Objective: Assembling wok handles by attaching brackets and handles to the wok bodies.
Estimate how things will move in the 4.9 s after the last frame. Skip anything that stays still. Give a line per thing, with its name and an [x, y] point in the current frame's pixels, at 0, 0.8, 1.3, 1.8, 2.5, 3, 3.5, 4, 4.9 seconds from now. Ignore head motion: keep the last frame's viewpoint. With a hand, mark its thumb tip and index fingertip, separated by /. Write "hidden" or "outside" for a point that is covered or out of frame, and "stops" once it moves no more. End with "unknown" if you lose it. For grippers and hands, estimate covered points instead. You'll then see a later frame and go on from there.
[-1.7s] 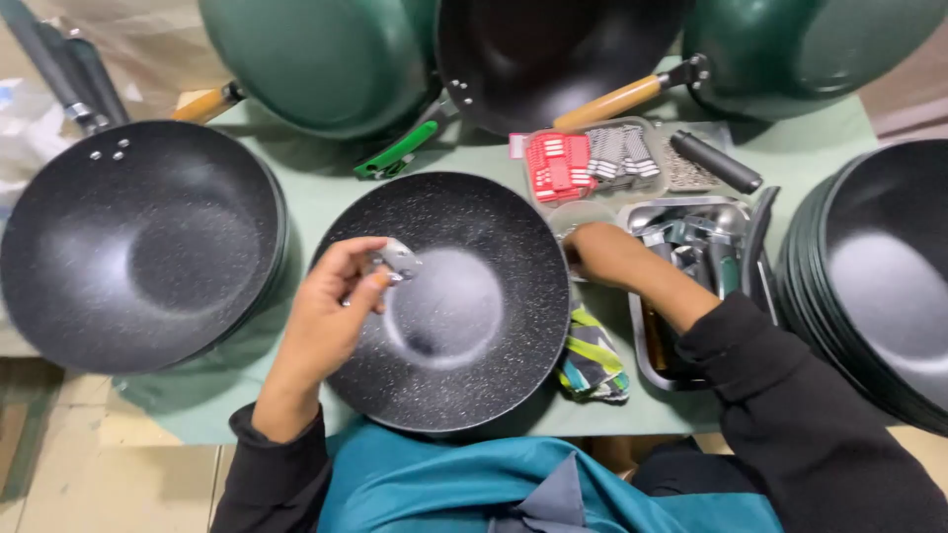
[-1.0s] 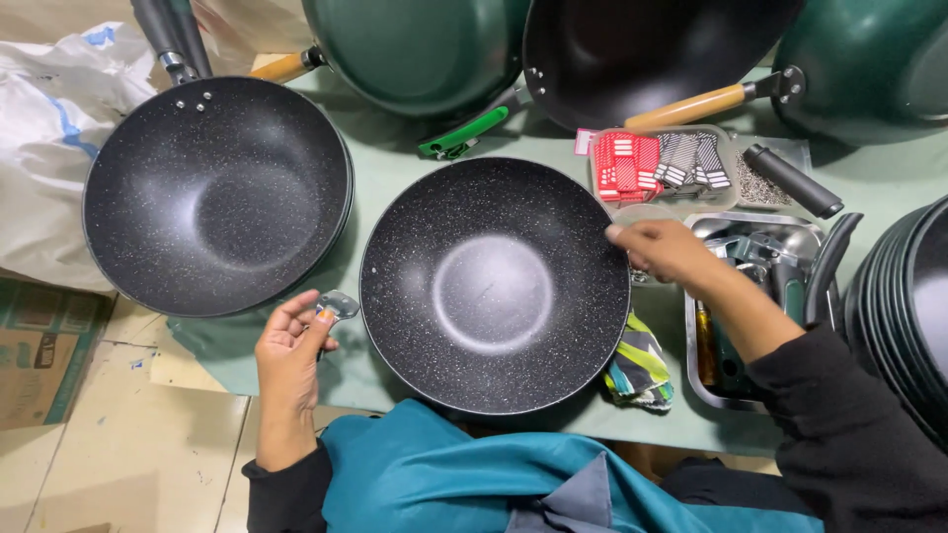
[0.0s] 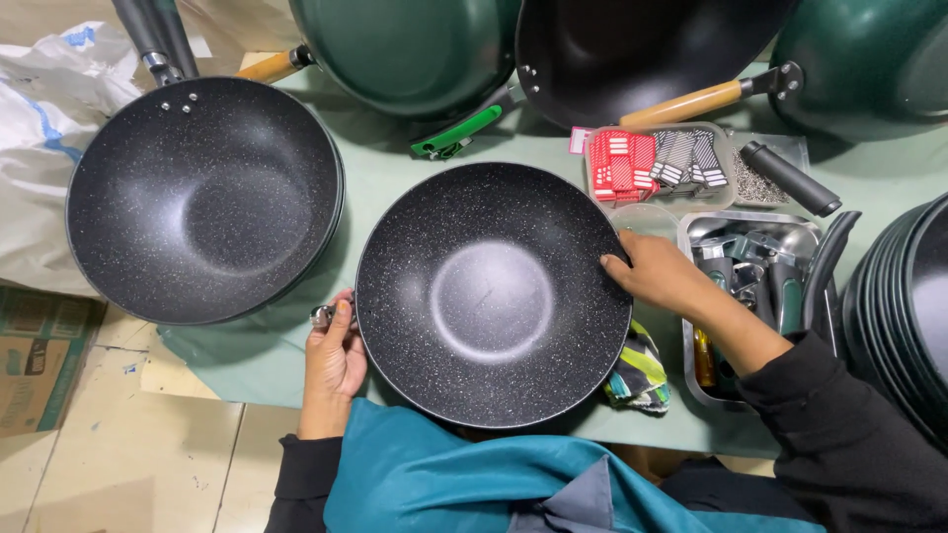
black speckled wok body: [493, 295] [493, 296] [493, 296] [491, 301] [478, 313] [475, 306] [477, 308] [479, 308] [495, 307]
metal handle bracket: [329, 315] [328, 302] [330, 303] [330, 301] [327, 294] [328, 286] stops
left hand: [347, 303]/[347, 294] [355, 305]/[355, 300] [366, 306]/[363, 297] [365, 307]/[362, 295] [357, 301]/[357, 296] [358, 294]/[359, 287] [360, 294]/[362, 288] stops
right hand: [600, 260]/[615, 253] [602, 260]/[617, 250] [603, 260]/[618, 254] [608, 264]/[625, 272] [668, 214]/[639, 213] [647, 229]/[630, 234] [638, 244]/[630, 244] [639, 243]/[631, 245] [600, 235]/[599, 236]

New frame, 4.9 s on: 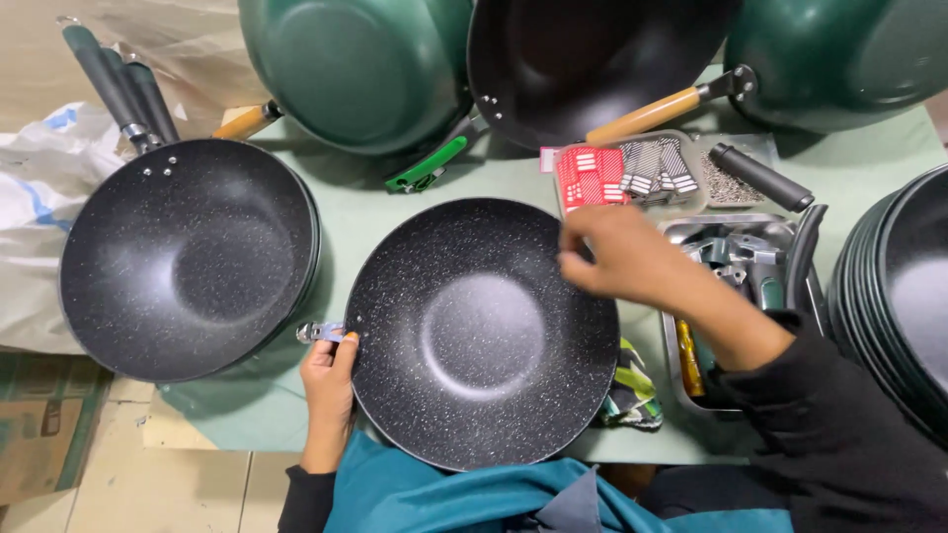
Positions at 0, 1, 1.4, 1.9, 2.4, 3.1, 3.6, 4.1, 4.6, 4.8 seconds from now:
metal handle bracket: [321, 332] [312, 301] [331, 309] [314, 362] [322, 335] stops
small silver screw: hidden hidden hidden [423, 333] [406, 313] [365, 321] stops
left hand: [353, 336]/[355, 330] [287, 302]/[320, 293] [304, 307]/[335, 305] [310, 358]/[329, 355] [335, 330]/[350, 337] [352, 340]/[355, 331] stops
right hand: [569, 257]/[569, 258] [364, 336]/[352, 337] [365, 328]/[356, 328] [443, 331]/[417, 335] [405, 312]/[403, 312] [372, 316]/[364, 312] [366, 318]/[360, 313] stops

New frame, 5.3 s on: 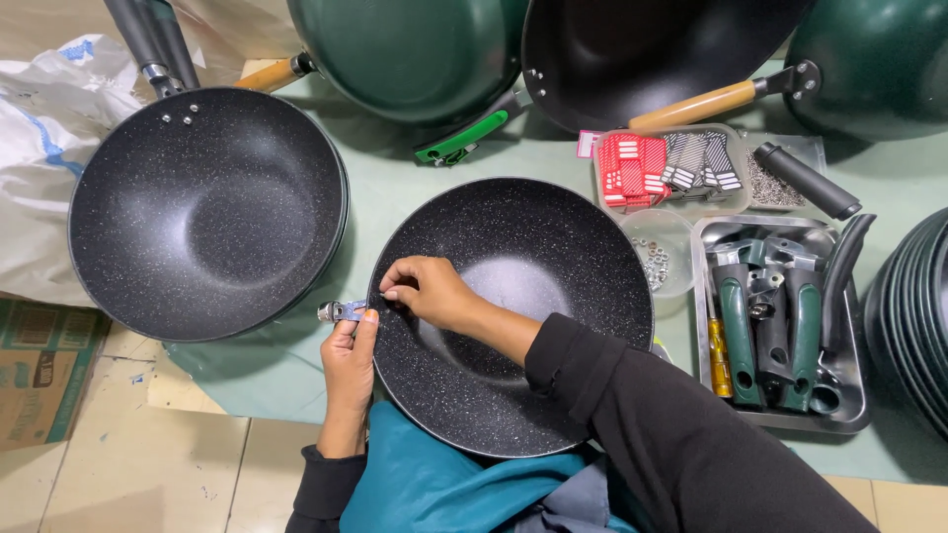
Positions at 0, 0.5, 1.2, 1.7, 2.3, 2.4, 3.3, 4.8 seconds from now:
left hand: [374, 316]/[374, 303] [373, 316]/[373, 302] [371, 321]/[371, 307] [375, 317]/[373, 304] [376, 318]/[372, 305] [375, 319]/[373, 305] [370, 342]/[361, 322] [387, 303]/[372, 293]
right hand: [386, 291]/[384, 288] [385, 295]/[386, 292] [386, 293]/[390, 294] [387, 292]/[389, 290] [390, 285]/[364, 287] stops

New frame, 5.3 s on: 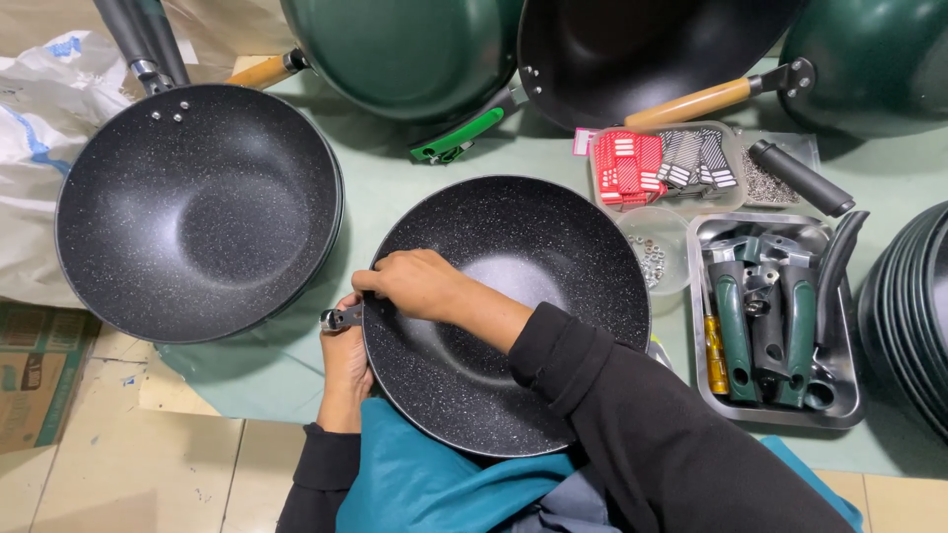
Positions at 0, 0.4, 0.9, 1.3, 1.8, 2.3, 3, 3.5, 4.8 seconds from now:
right hand: [380, 290]/[361, 290] [378, 291]/[359, 288] [377, 292]/[382, 278] [378, 291]/[384, 287] [383, 294]/[387, 296] stops

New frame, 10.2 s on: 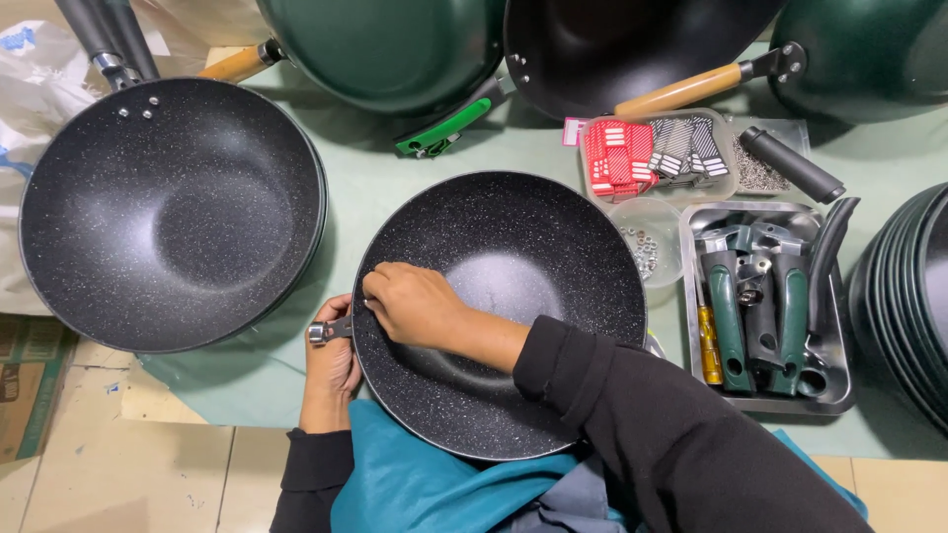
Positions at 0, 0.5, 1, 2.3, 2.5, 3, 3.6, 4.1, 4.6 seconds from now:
left hand: [359, 303]/[357, 298] [359, 305]/[358, 299] [356, 304]/[356, 299] [357, 303]/[356, 297] [362, 308]/[355, 301] [355, 300]/[355, 293] [360, 301]/[356, 292] [369, 307]/[363, 298] [373, 315]/[360, 302]
right hand: [374, 301]/[374, 298] [373, 301]/[374, 299] [372, 303]/[375, 300] [373, 303]/[375, 304] [374, 302]/[376, 303] [374, 302]/[377, 304] [374, 301]/[378, 302] [374, 300]/[378, 301] [359, 334]/[372, 301]

